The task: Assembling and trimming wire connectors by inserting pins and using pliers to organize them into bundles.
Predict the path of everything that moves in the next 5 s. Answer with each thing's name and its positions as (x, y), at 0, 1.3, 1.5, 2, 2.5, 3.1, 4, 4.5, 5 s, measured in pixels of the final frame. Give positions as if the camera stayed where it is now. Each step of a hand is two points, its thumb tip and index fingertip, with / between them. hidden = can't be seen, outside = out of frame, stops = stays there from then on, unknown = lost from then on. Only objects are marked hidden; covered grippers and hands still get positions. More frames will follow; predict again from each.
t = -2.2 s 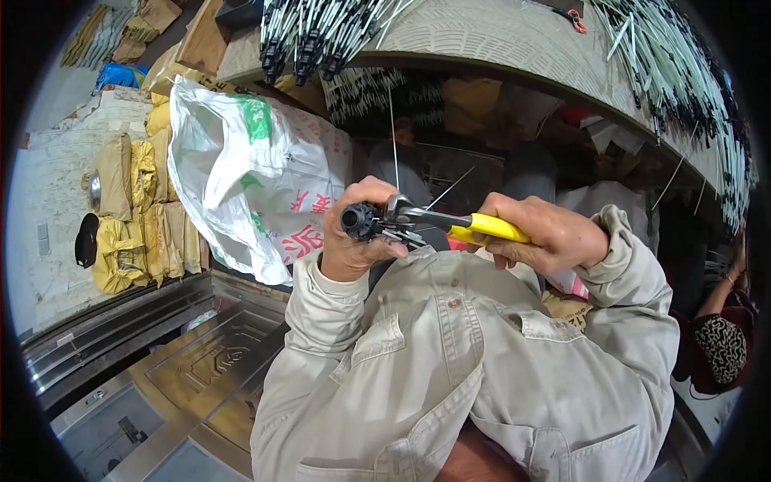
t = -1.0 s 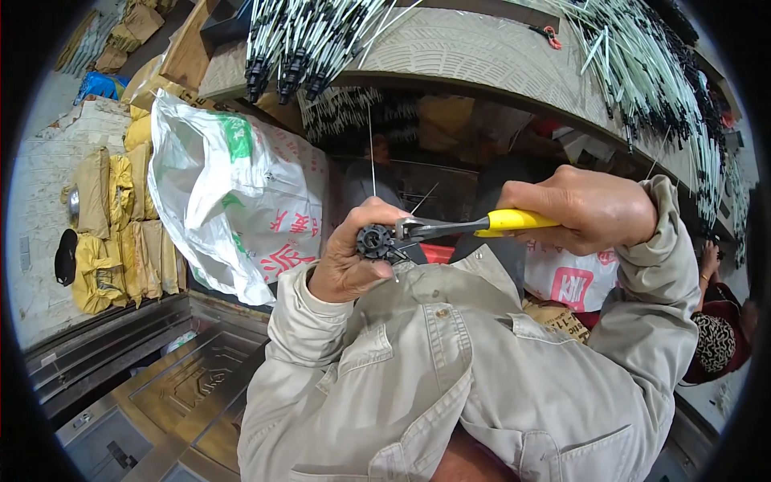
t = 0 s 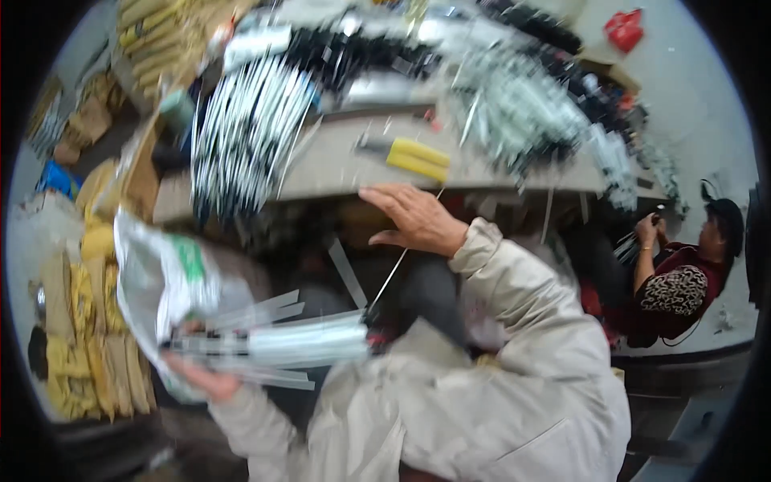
white rib assembly with black tips: (277, 342) (326, 347) (335, 327) (337, 314) (349, 346) (350, 361) (344, 338) (329, 323) (330, 337)
left hand: (174, 352)/(179, 322) (282, 313)/(306, 309) (304, 326)/(309, 299) (334, 317)/(327, 305) (350, 352)/(347, 351) (335, 347)/(342, 356) (337, 348)/(339, 331) (323, 342)/(328, 320) (326, 353)/(335, 337)
right hand: (381, 240)/(370, 192) (337, 358)/(328, 343) (343, 332)/(338, 323) (336, 311)/(338, 306) (359, 347)/(359, 341) (370, 353)/(367, 350) (377, 323)/(340, 276) (352, 58)/(360, 54) (360, 63)/(375, 44)

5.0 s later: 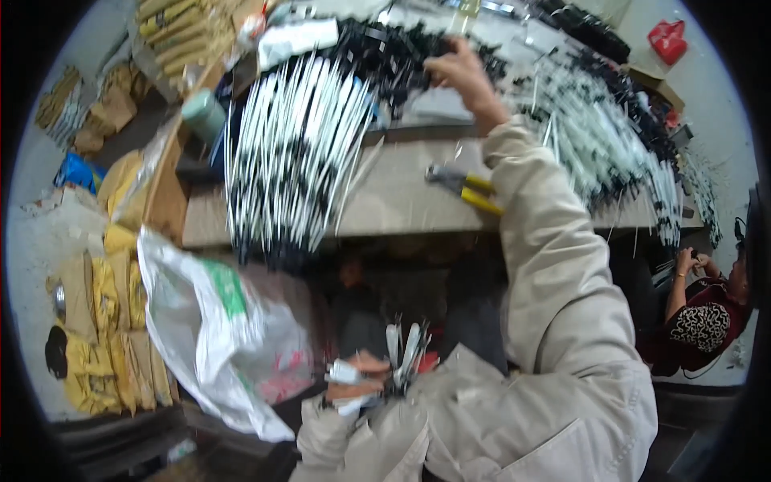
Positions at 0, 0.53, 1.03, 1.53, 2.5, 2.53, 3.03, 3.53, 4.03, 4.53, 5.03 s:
white rib assembly with black tips: (385, 374) (422, 395) (427, 394) (421, 399) (419, 398) (419, 397) (415, 393) (422, 394) (422, 413) (413, 420) (417, 416)
black plastic hub: (434, 70) (426, 389) (433, 385) (426, 393) (423, 392) (422, 392) (416, 388) (426, 389) (431, 406) (420, 414) (423, 411)
left hand: (381, 390)/(391, 374) (422, 399)/(419, 382) (428, 390)/(426, 376) (419, 398)/(417, 383) (420, 405)/(408, 387) (420, 406)/(408, 387) (413, 397)/(406, 376) (421, 404)/(404, 375) (408, 409)/(412, 405) (408, 428)/(401, 414) (411, 419)/(403, 409)
right hand: (428, 70)/(441, 46) (449, 381)/(421, 380) (448, 395)/(447, 350) (435, 395)/(428, 380) (428, 390)/(422, 381) (427, 390)/(421, 382) (427, 401)/(429, 364) (434, 402)/(435, 382) (441, 420)/(440, 396) (432, 427)/(431, 405) (436, 420)/(430, 403)

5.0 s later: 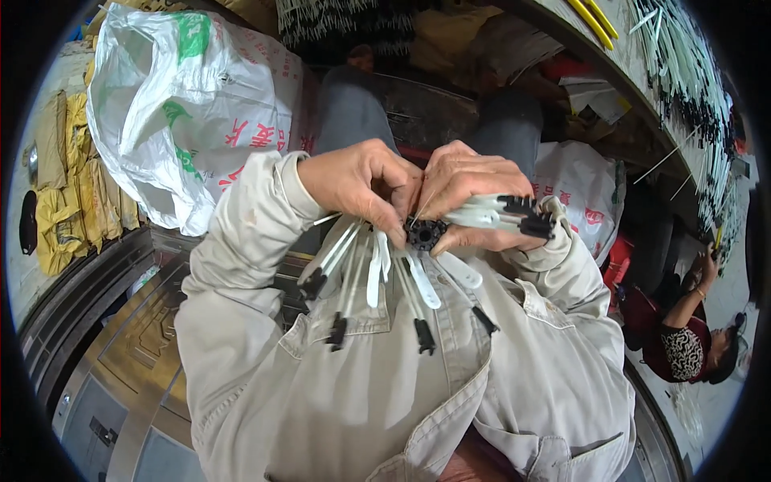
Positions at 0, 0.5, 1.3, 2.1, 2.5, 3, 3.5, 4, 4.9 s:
yellow-handled pliers: (589, 16) (589, 16) (589, 16) (589, 16) (589, 16) (589, 16) (589, 16) (589, 16) outside
white rib assembly with black tips: (410, 241) (423, 224) (400, 150) (423, 171) (432, 183) (421, 193) (379, 232) (385, 240) (409, 146)
black plastic hub: (424, 233) (441, 221) (397, 153) (426, 175) (412, 190) (394, 209) (376, 228) (382, 241) (409, 154)
left hand: (397, 244)/(389, 225) (412, 221)/(414, 205) (378, 176)/(370, 131) (428, 198)/(420, 146) (433, 207)/(434, 151) (426, 219)/(421, 157) (397, 253)/(391, 204) (418, 250)/(398, 212) (426, 162)/(419, 146)
right hand: (439, 256)/(439, 222) (455, 244)/(445, 197) (404, 167)/(422, 141) (439, 213)/(448, 160) (449, 218)/(442, 168) (435, 215)/(441, 188) (412, 221)/(404, 226) (400, 246)/(400, 229) outside/(589, 5)

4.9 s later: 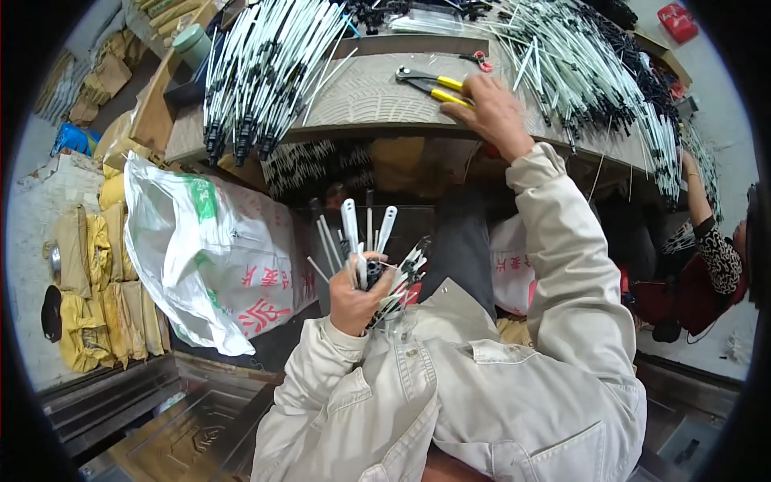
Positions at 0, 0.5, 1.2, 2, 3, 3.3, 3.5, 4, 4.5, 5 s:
yellow-handled pliers: (443, 89) (413, 233) (396, 275) (400, 292) (404, 282) (417, 314) (405, 316) (400, 308) (408, 295) (407, 289)
white rib assembly with black tips: (371, 265) (314, 285) (362, 320) (349, 320) (350, 317) (358, 328) (342, 326) (342, 324) stops
black plastic hub: (372, 271) (308, 279) (358, 321) (348, 320) (349, 317) (356, 326) (338, 327) (340, 325) stops
left hand: (386, 273)/(377, 263) (335, 295)/(340, 265) (389, 354)/(366, 319) (385, 344)/(371, 293) (389, 330)/(373, 285) (386, 351)/(384, 297) (379, 351)/(368, 304) (378, 351)/(365, 303) (384, 335)/(365, 295) (380, 335)/(362, 296)
right hand: (452, 98)/(471, 90) (442, 232)/(422, 216) (438, 244)/(409, 238) (424, 273)/(413, 276) (437, 273)/(414, 260) (461, 336)/(429, 315) (459, 348)/(409, 302) (446, 328)/(411, 298) (442, 304)/(428, 280) (444, 285)/(446, 272)

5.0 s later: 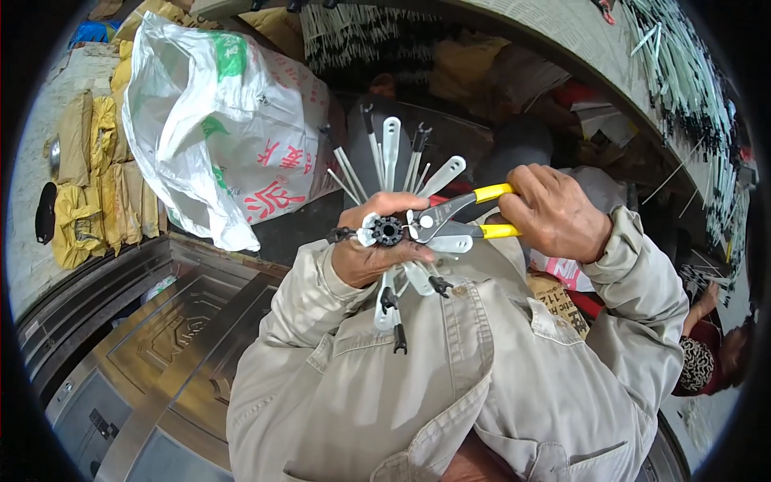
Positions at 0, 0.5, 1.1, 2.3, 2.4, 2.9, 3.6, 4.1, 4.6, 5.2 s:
yellow-handled pliers: (478, 213) (496, 232) (549, 62) (597, 36) stops
white rib assembly with black tips: (389, 231) (397, 248) (239, 164) hidden hidden hidden hidden hidden hidden hidden
black plastic hub: (387, 230) (395, 246) hidden hidden hidden hidden hidden hidden hidden hidden
white tie strap: hidden hidden hidden hidden hidden hidden (553, 162) (532, 205) (391, 198) outside
left hand: (430, 262)/(423, 207) (429, 295)/(428, 236) (195, 164)/(207, 133) unknown
right hand: (514, 221)/(525, 208) (533, 267)/(530, 240) (561, 94)/(570, 76) (545, 143)/(548, 146) (560, 126)/(555, 124) (554, 98)/(550, 94) (542, 205)/(541, 204) (587, 243)/(585, 231) (623, 158)/(556, 155) outside

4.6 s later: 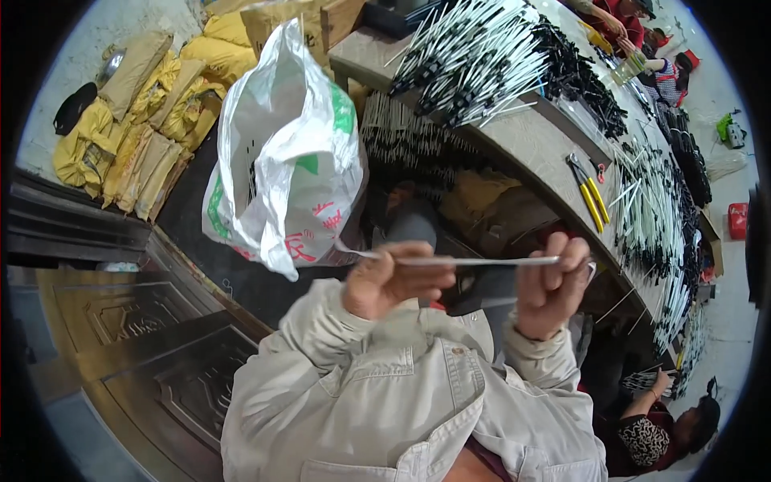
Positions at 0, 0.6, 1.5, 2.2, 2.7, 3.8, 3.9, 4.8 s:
white tie strap: (472, 261) (483, 55) (442, 211) hidden hidden (520, 39) (534, 60) (469, 270)
large bundle of white ribs: (472, 63) (472, 63) (464, 137) (460, 210) (455, 229) (519, 13) (522, 15) (393, 259)
left hand: (375, 248)/(428, 240) (422, 27)/(417, 41) (393, 145)/(394, 136) (393, 174)/(427, 163) (385, 236)/(420, 224) outside outside (448, 161)/(436, 146)
right hand: (587, 258)/(558, 255) (527, 96)/(514, 107) (515, 185)/(497, 174) (490, 209)/(483, 201) (524, 196)/(508, 191) (594, 19)/(580, 6) (605, 29)/(589, 21) (471, 215)/(457, 242)

